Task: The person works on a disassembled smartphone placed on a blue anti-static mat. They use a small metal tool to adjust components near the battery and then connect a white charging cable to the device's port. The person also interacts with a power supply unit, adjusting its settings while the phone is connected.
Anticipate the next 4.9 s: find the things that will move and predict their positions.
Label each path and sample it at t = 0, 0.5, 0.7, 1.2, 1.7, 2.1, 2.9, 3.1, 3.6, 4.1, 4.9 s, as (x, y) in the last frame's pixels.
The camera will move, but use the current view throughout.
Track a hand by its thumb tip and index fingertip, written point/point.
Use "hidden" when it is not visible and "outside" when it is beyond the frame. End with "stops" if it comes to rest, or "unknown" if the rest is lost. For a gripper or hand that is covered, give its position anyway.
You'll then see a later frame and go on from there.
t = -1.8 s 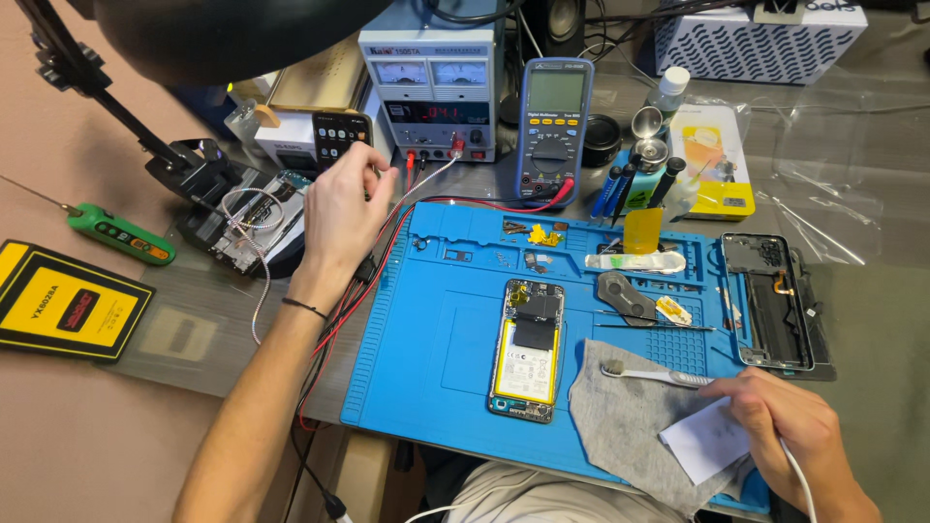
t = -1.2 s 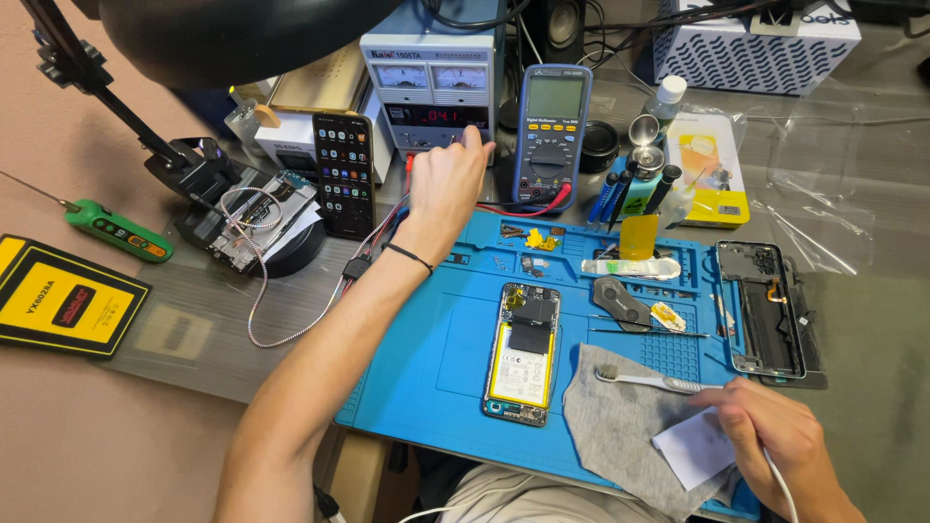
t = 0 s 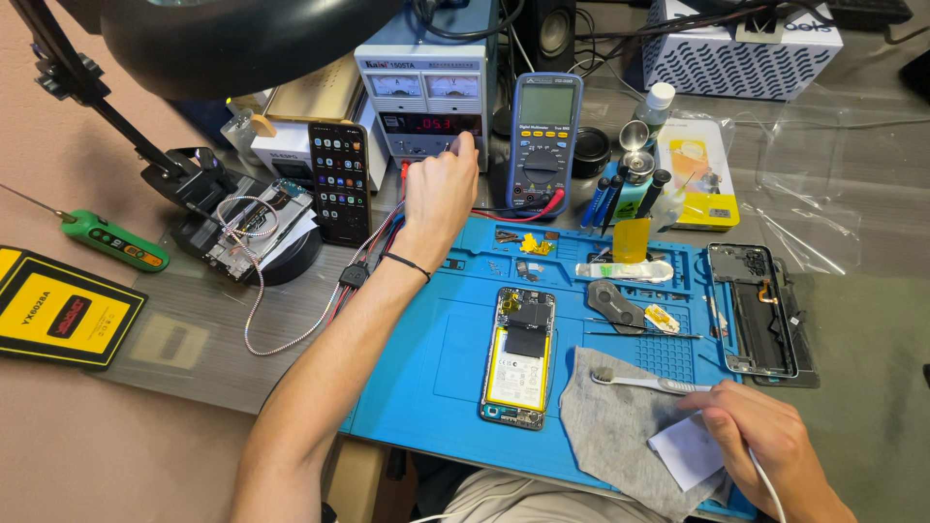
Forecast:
white charging cable: (767, 484) (766, 485) (765, 483) (765, 485) (773, 495) (784, 501) (596, 440) (581, 437) (554, 451) (544, 460) (540, 464)
left hand: (474, 152)/(459, 156) (475, 151)/(456, 156) (475, 152)/(456, 155) (476, 152)/(454, 156) (447, 169)/(453, 162) (490, 206)/(470, 210) (508, 420)/(503, 406) (505, 417)/(499, 408) stops
right hand: (715, 411)/(683, 414) (712, 411)/(681, 411) (713, 411)/(682, 412) (712, 412)/(681, 411) (720, 419)/(686, 401) (739, 414)/(746, 415) (526, 411)/(514, 408) (527, 406)/(512, 393) (513, 421)/(503, 401) (511, 434)/(505, 406) (510, 431)/(502, 406)

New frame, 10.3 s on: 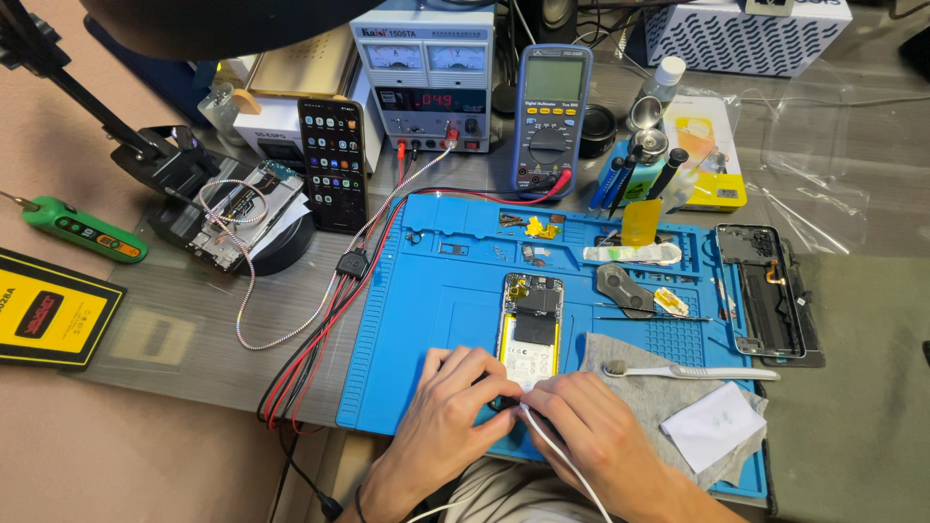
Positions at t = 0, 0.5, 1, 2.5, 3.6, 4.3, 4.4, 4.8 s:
left hand: (514, 404)/(517, 396) (515, 405)/(518, 394) (513, 404)/(517, 393) (513, 405)/(517, 394) (515, 406)/(516, 395) (523, 405)/(519, 399) (521, 408)/(520, 397) (449, 244)/(431, 213)

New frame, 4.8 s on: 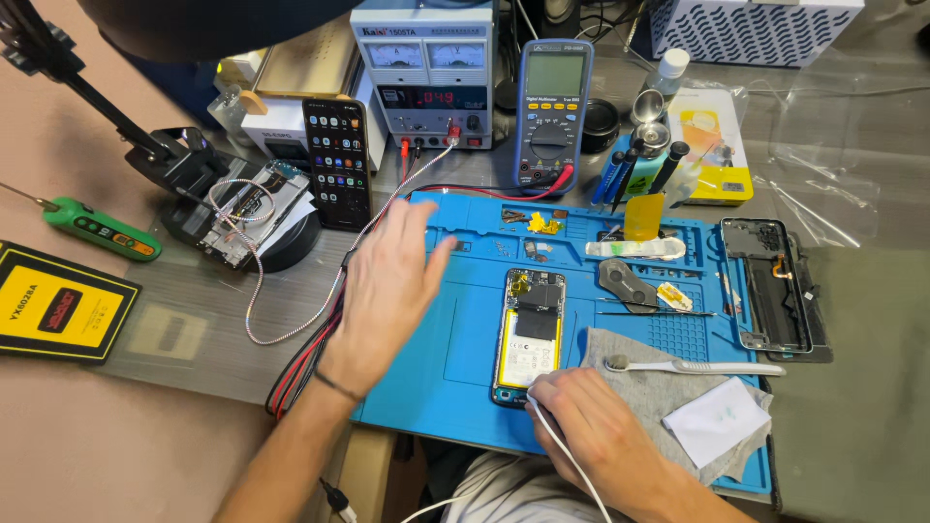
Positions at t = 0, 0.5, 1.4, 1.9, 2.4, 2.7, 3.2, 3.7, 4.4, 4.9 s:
white charging cable: (565, 452) (565, 455) (566, 456) (565, 455) (568, 458) (568, 457) (605, 432) (590, 441) (569, 453) (568, 454)
black smartphone with lit screen: (337, 164) (334, 171) (333, 182) stops
left hand: (450, 242)/(433, 212) (392, 190)/(408, 173) (395, 172)/(402, 169) (396, 171)/(410, 171) (398, 158)/(407, 163) (399, 159)/(407, 163) (491, 267)/(484, 259) (523, 402)/(522, 389) stops
right hand: (531, 412)/(531, 396) (530, 414)/(532, 401) (532, 413)/(532, 402) (530, 416)/(532, 403) (533, 414)/(535, 403) (533, 414)/(535, 403) (556, 389)/(550, 376) (539, 401)/(536, 388) (536, 413)/(528, 393) (538, 409)/(525, 392)

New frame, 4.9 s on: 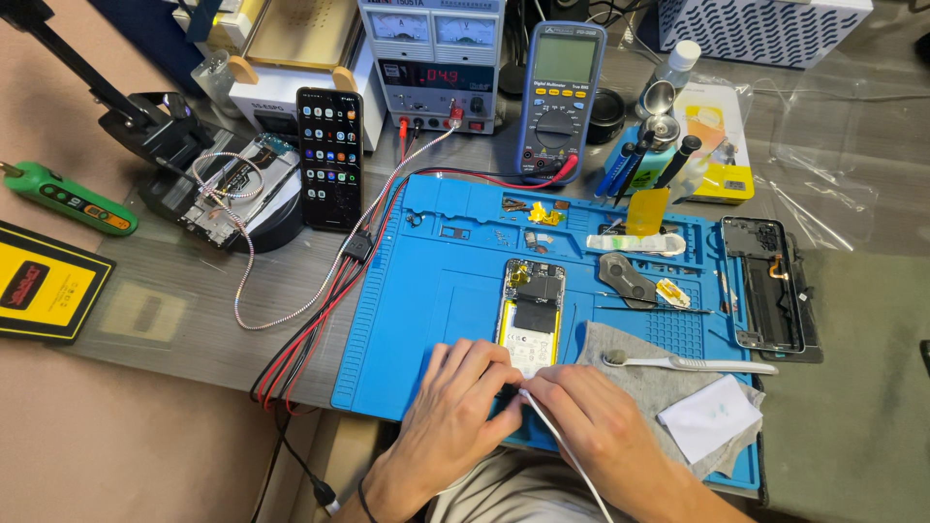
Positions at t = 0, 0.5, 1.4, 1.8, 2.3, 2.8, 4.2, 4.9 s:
white charging cable: (565, 446) (566, 446) (560, 454) (557, 456) (555, 456) (556, 458) (546, 466) (523, 449)
left hand: (518, 396)/(515, 381) (511, 399)/(515, 383) (518, 409)/(516, 386) (518, 410)/(516, 387) (516, 409)/(514, 387) (514, 410)/(514, 387) (512, 398)/(515, 383) (511, 404)/(513, 400)
right hand: (536, 400)/(523, 382) (524, 406)/(524, 382) (519, 425)/(524, 394) (512, 446)/(523, 403) (520, 442)/(526, 407) (542, 431)/(542, 399) (551, 452)/(524, 432) (536, 467)/(516, 446)

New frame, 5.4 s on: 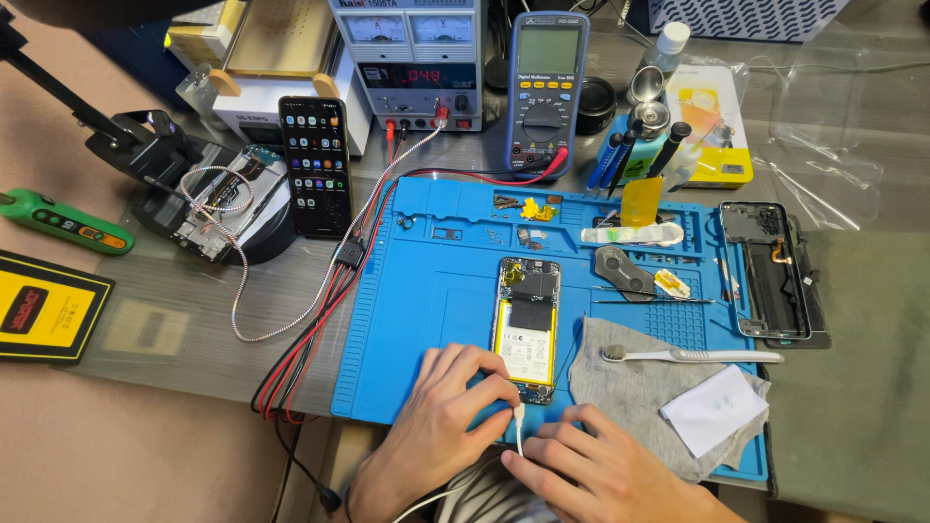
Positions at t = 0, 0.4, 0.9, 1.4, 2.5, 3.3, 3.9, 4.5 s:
left hand: (510, 405)/(509, 404) (511, 405)/(510, 403) (511, 404)/(510, 402) (510, 404)/(509, 402) (514, 409)/(507, 400) (512, 408)/(507, 397) (510, 405)/(506, 384) (511, 417)/(509, 389)
right hand: (530, 477)/(509, 455) (532, 472)/(511, 453) (539, 470)/(509, 449) (530, 472)/(508, 449) (546, 436)/(541, 424) (523, 461)/(537, 457) (516, 470)/(535, 468) (518, 468)/(536, 468)

